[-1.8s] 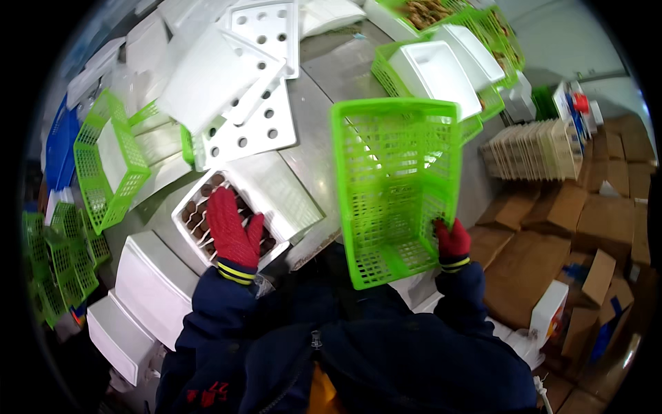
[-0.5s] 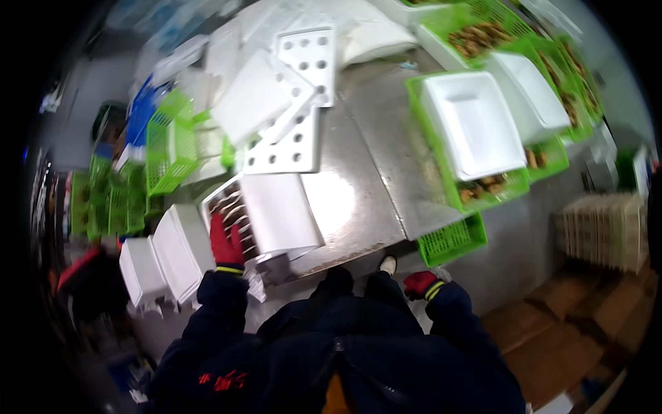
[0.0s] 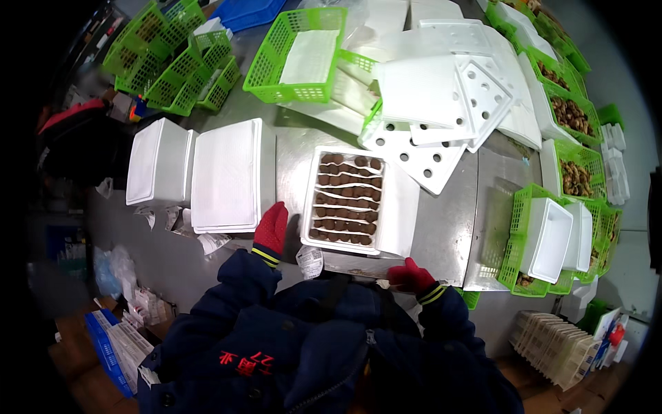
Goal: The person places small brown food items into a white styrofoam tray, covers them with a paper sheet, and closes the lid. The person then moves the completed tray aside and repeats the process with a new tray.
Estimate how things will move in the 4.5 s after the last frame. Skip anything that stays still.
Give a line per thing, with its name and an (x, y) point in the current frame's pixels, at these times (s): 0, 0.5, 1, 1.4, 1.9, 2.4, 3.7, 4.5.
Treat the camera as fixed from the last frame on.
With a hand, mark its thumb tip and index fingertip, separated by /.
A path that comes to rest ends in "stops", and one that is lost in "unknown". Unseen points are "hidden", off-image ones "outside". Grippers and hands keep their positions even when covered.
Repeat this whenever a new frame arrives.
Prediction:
white paper sheet: (399, 210) (397, 197) (404, 202) (408, 181) (310, 189) (343, 195) (350, 192) (356, 190)
left hand: (286, 214)/(282, 205) (318, 215)/(309, 201) (309, 198)/(318, 203) (292, 191)/(289, 191) (273, 189)/(277, 177) (325, 194)/(322, 189) (362, 227)/(360, 193) (335, 228)/(316, 206)
right hand: (405, 260)/(393, 266) (418, 235)/(423, 225) (440, 212)/(419, 200) (384, 229)/(394, 202) (329, 217)/(329, 185) (359, 196)/(367, 172) (376, 204)/(374, 185) (379, 203)/(375, 196)

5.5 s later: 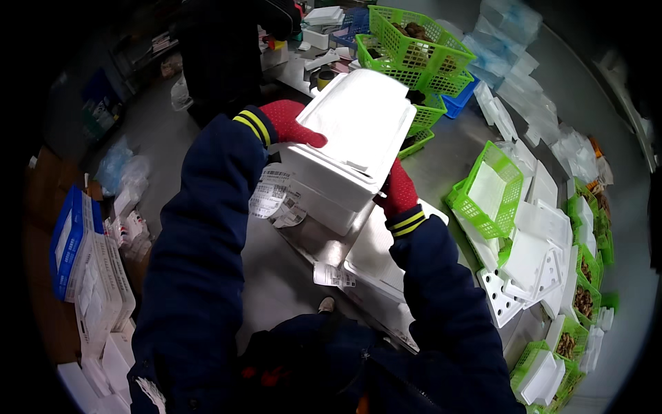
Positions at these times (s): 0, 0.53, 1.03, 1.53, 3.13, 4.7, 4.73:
green basket of large brown truffles: (418, 43) (418, 43) (427, 39) (426, 48) (513, 362) stops
left hand: (316, 147)/(309, 128) (300, 118)/(290, 80) (381, 60)/(399, 31) (393, 54)/(386, 42) (434, 379)/(433, 376) (447, 410)/(455, 403) (452, 411)/(456, 403)
right hand: (390, 155)/(372, 161) (416, 236)/(415, 230) (453, 299)/(447, 295) (438, 349)/(436, 343) (438, 407)/(438, 403) (488, 405)/(491, 392) (490, 408)/(495, 393)

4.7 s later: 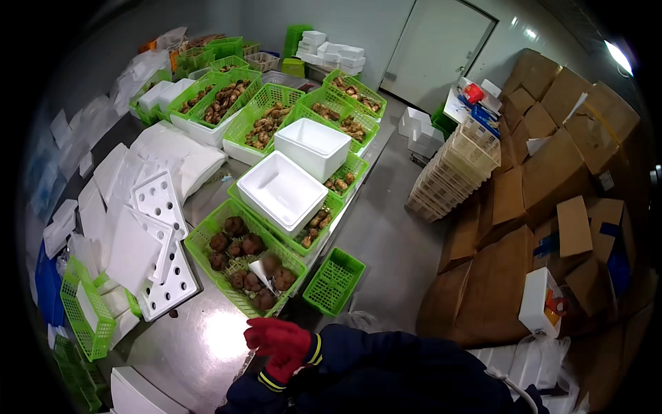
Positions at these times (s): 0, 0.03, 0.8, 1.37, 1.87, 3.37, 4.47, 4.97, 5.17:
left hand: (301, 359)/(298, 339) (299, 359)/(297, 339) (273, 383)/(277, 373) (256, 382)/(259, 378) (319, 359)/(321, 353) (420, 156)/(417, 154) (369, 117)/(365, 120) (356, 99)/(352, 101) (348, 94)/(345, 96)
right hand: (275, 334)/(258, 325) (274, 337)/(256, 323) (222, 380)/(218, 379) (380, 324)/(378, 332) (404, 410)/(406, 406) (440, 157)/(437, 160) (407, 73)/(405, 71) (388, 61)/(389, 64) (368, 50)/(369, 53)

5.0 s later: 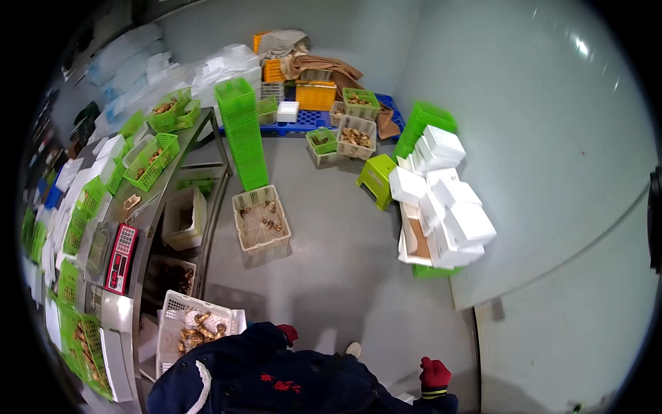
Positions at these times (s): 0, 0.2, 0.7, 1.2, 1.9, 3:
left hand: (292, 345)/(292, 338) (289, 325)/(287, 322) (307, 212)/(305, 213) (304, 121)/(302, 123) (256, 69)/(255, 68) (229, 72)/(228, 71)
right hand: (423, 361)/(421, 367) (421, 282)/(421, 292) (379, 182)/(379, 187) (350, 113)/(351, 116) (293, 84)/(291, 84) (248, 58)/(249, 55)

